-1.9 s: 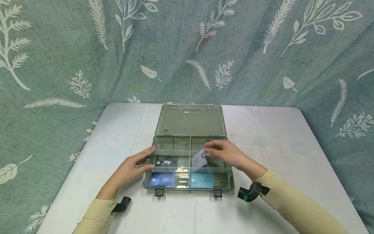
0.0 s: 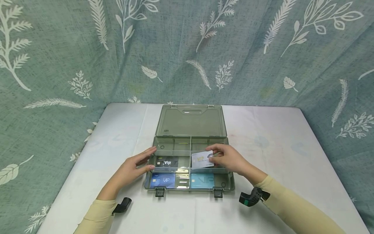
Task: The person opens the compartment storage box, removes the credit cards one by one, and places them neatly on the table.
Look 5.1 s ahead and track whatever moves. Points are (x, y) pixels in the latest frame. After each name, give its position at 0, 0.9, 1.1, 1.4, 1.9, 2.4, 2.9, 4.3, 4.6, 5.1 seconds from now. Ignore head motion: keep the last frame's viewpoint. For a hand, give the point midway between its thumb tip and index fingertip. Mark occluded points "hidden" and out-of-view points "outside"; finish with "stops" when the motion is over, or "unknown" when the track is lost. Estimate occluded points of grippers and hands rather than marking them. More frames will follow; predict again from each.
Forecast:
white VIP card: (203, 160) (212, 155) (216, 156) (223, 154) (234, 152) (244, 150) (249, 148) (243, 149) stops
right hand: (200, 154) (211, 151) (214, 151) (221, 150) (232, 148) (243, 146) (248, 144) (243, 147) stops

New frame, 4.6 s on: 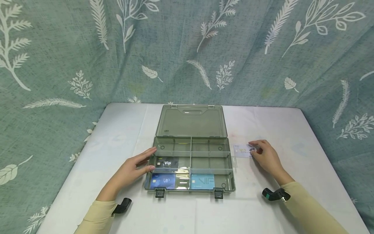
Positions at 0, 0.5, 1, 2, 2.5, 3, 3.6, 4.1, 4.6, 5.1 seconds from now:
right hand: (244, 147) (244, 147) (245, 147) (235, 150) (226, 156) (220, 165) (214, 172) (210, 175) (207, 178) (207, 177)

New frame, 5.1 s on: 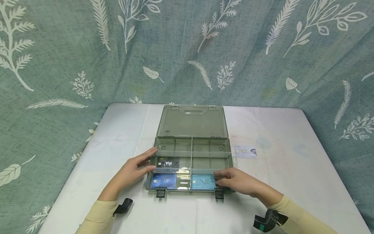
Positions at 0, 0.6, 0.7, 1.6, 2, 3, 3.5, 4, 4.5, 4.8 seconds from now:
teal VIP card: (203, 182) (203, 180) (203, 180) (199, 179) (198, 179) (198, 179) (200, 180) (203, 179) (206, 177) (209, 175)
right hand: (208, 178) (209, 172) (209, 172) (203, 170) (198, 169) (192, 172) (195, 174) (202, 172) (206, 170) (209, 168)

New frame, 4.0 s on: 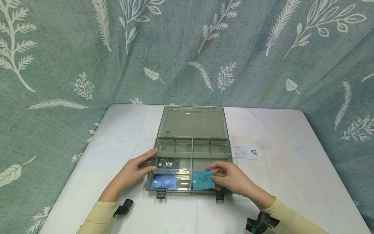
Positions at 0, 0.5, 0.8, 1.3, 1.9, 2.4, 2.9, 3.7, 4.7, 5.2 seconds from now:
teal VIP card: (203, 180) (206, 178) (210, 176) (217, 172) (228, 166) (239, 162) (251, 158) (270, 155) stops
right hand: (202, 173) (207, 171) (209, 169) (216, 164) (228, 159) (239, 154) (251, 150) (269, 149) stops

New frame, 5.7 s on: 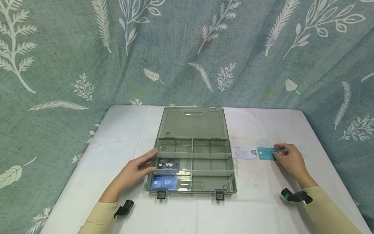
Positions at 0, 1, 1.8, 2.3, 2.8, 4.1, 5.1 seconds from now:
right hand: (267, 150) (259, 151) (241, 154) (226, 154) (213, 157) (186, 158) (174, 156)

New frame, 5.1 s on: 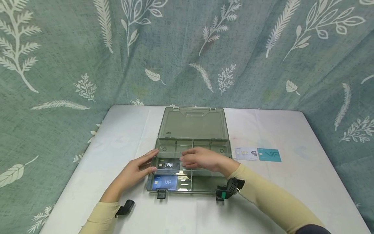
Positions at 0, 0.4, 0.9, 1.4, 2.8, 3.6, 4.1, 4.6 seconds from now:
black VIP card: (169, 165) (169, 165) (167, 165) (166, 165) (160, 161) stops
right hand: (175, 156) (170, 158) (166, 159) (166, 159) (162, 153) (156, 157) (158, 159) (160, 159)

